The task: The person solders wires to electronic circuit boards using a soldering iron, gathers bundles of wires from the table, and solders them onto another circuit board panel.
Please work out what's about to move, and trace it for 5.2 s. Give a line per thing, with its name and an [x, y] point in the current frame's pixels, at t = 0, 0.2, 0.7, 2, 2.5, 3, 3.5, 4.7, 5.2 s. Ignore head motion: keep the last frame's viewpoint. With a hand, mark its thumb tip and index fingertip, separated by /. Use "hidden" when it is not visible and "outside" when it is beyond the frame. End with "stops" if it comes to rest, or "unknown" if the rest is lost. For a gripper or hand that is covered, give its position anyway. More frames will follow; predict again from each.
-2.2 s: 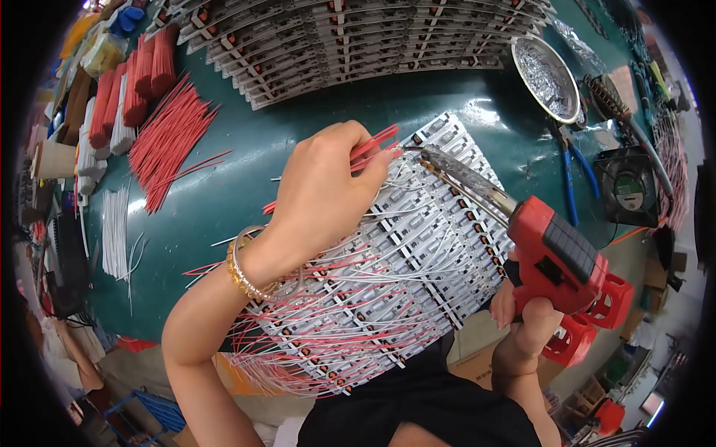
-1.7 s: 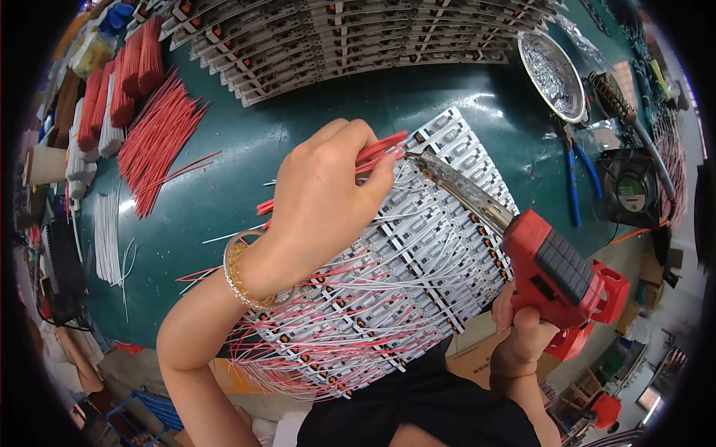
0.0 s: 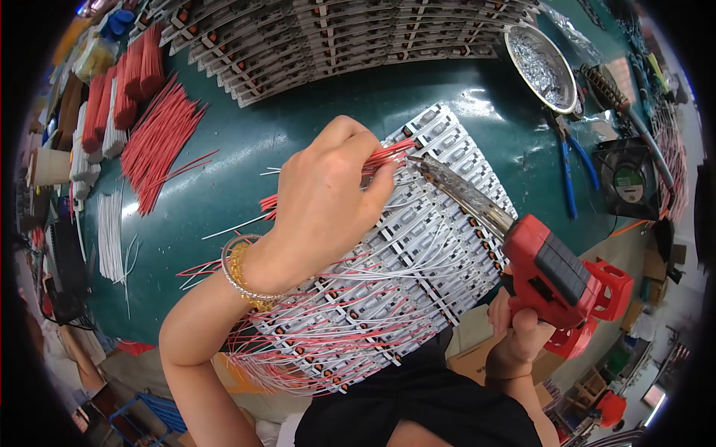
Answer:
red soldering gun: [539, 259] [535, 260] [531, 262] [609, 209] [579, 272] [538, 273] [541, 287] [538, 290] [541, 300]
first bundle of red wires: [375, 159] [376, 158] [375, 160] [378, 156] [379, 163] [385, 175] [388, 176] [400, 182] [408, 188]
left hand: [382, 164]/[368, 159] [382, 165]/[368, 159] [381, 166]/[367, 160] [384, 177]/[379, 162] [391, 174]/[373, 167] [388, 179]/[375, 173] [391, 179]/[377, 173] [405, 191]/[391, 188] [408, 195]/[395, 189]
right hand: [516, 317]/[517, 267] [507, 317]/[514, 266] [503, 320]/[506, 270] [590, 247]/[586, 209] [561, 335]/[548, 257] [527, 329]/[504, 279] [497, 334]/[506, 289] [527, 346]/[505, 289] [499, 344]/[508, 298]

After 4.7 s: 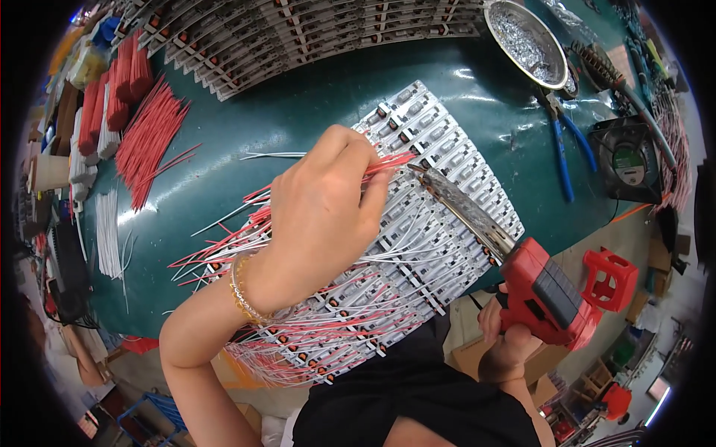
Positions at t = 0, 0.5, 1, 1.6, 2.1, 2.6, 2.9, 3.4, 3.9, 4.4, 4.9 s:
red soldering gun: [534, 277] [538, 288] [551, 247] [558, 252] [546, 294] [532, 286] [536, 292] [550, 299] [533, 297] [540, 300] [543, 306]
first bundle of red wires: [378, 165] [387, 171] [385, 142] [406, 165] [386, 181] [393, 183] [393, 183] [392, 192] [396, 198] [397, 199] [406, 213]
left hand: [384, 174]/[369, 171] [387, 178]/[373, 172] [374, 174]/[372, 149] [388, 203]/[385, 169] [390, 190]/[378, 185] [390, 193]/[381, 186] [390, 193]/[382, 185] [392, 201]/[387, 193] [394, 203]/[387, 198] [395, 204]/[388, 196] [403, 213]/[398, 208]
right hand: [521, 338]/[500, 277] [493, 335]/[504, 287] [529, 299]/[518, 246] [544, 299]/[523, 245] [533, 350]/[504, 283] [497, 338]/[497, 292] [496, 338]/[503, 289] [537, 355]/[510, 286] [495, 334]/[496, 315] [521, 355]/[509, 288] [531, 359]/[506, 294]

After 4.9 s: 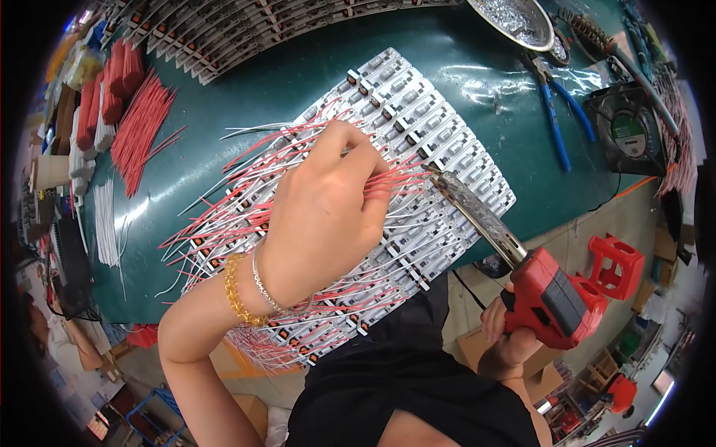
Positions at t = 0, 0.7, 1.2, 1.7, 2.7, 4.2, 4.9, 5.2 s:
red soldering gun: [540, 284] [539, 285] [530, 281] [524, 271] [536, 291] [541, 293] [553, 302] [544, 300]
first bundle of red wires: [383, 181] [386, 181] [382, 175] [380, 175] [393, 188] [396, 185] [403, 197] [405, 201]
left hand: [379, 182]/[373, 176] [384, 182]/[374, 175] [385, 179]/[373, 167] [384, 179]/[370, 169] [387, 194]/[380, 186] [394, 191]/[384, 184] [405, 206]/[395, 204] [401, 204]/[396, 201]
right hand: [527, 342]/[501, 271] [527, 338]/[503, 277] [496, 337]/[505, 276] [486, 312]/[486, 293] [523, 347]/[495, 286] [529, 352]/[507, 277] [542, 359]/[509, 319] [532, 355]/[503, 311]

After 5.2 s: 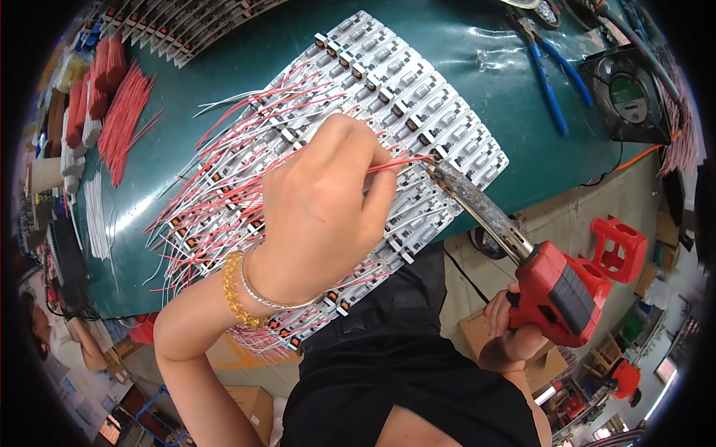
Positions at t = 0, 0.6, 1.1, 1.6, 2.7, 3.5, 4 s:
red soldering gun: [546, 277] [550, 287] [545, 279] [564, 292] [553, 294] [562, 300] [553, 301]
first bundle of red wires: [383, 167] [394, 173] [392, 167] [378, 169] [429, 181] [405, 189] [424, 192]
left hand: [378, 171]/[372, 167] [378, 169]/[376, 168] [378, 168]/[376, 163] [388, 173]/[374, 167] [394, 185]/[395, 176] [396, 195]/[399, 184] [409, 194]/[406, 189]
right hand: [534, 340]/[501, 290] [531, 347]/[510, 269] [515, 326]/[508, 279] [551, 353]/[521, 271] [534, 350]/[512, 274] [547, 355]/[520, 281] [537, 354]/[513, 287]

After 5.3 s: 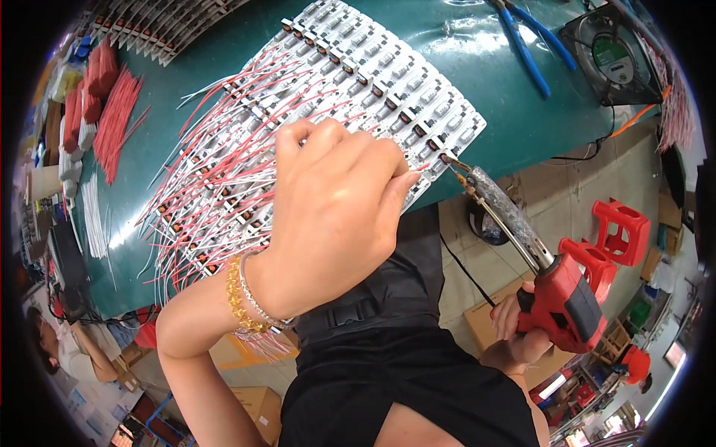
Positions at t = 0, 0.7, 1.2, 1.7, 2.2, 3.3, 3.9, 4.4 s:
red soldering gun: [558, 288] [544, 290] [541, 287] [553, 286] [543, 293] [649, 238] hidden hidden
white circuit board panel with soldered wires: [310, 154] [310, 154] [310, 154] [310, 154] [310, 154] [310, 154] [286, 177] [147, 317]
first bundle of red wires: [408, 172] [410, 170] [411, 171] [390, 180] [419, 185] hidden hidden hidden
left hand: [393, 178]/[388, 182] [396, 175]/[385, 188] [395, 175]/[386, 186] [397, 183]/[393, 175] [401, 194]/[400, 193] [337, 383]/[335, 363] [284, 293]/[280, 260] [246, 414]/[218, 402]
right hand: [540, 343]/[514, 266] [520, 344]/[519, 298] [515, 331]/[514, 301] [537, 344]/[517, 265] [535, 348]/[509, 280] [609, 264]/[615, 183] unknown

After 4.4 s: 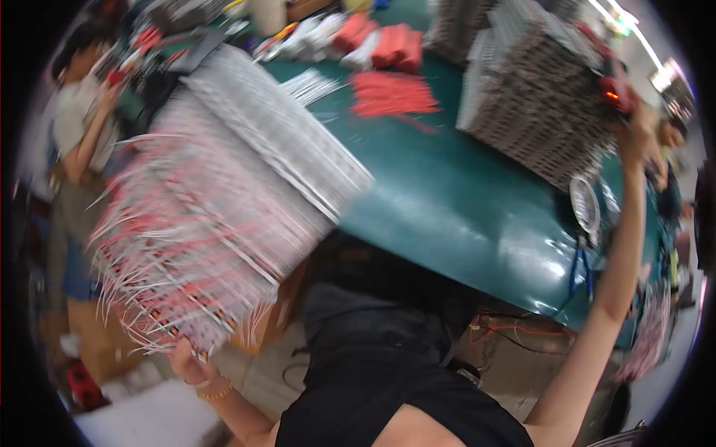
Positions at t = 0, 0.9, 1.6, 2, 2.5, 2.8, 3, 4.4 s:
red soldering gun: [613, 84] [615, 306] [544, 291] [550, 300] [560, 308] [565, 322] [566, 328] [523, 278]
white circuit board panel with soldered wires: [235, 196] [254, 247] [274, 257] stops
white circuit board panel without wires: [543, 39] [559, 210] [506, 240] [511, 248] stops
second bundle of red wires: hidden hidden [393, 97] [392, 93] [365, 73] [378, 84] [381, 86] [434, 186]
left hand: [195, 350]/[174, 313] [266, 295]/[276, 294] [389, 110]/[405, 97] [383, 106]/[393, 98] [376, 64]/[382, 69] [385, 85]/[386, 90] [389, 88]/[390, 92] [434, 192]/[428, 186]
right hand: [624, 115]/[630, 85] [611, 291]/[626, 311] [545, 292]/[562, 283] [552, 299]/[565, 288] [559, 314]/[573, 301] [560, 317]/[578, 314] [558, 319]/[575, 316] [511, 297]/[487, 306]

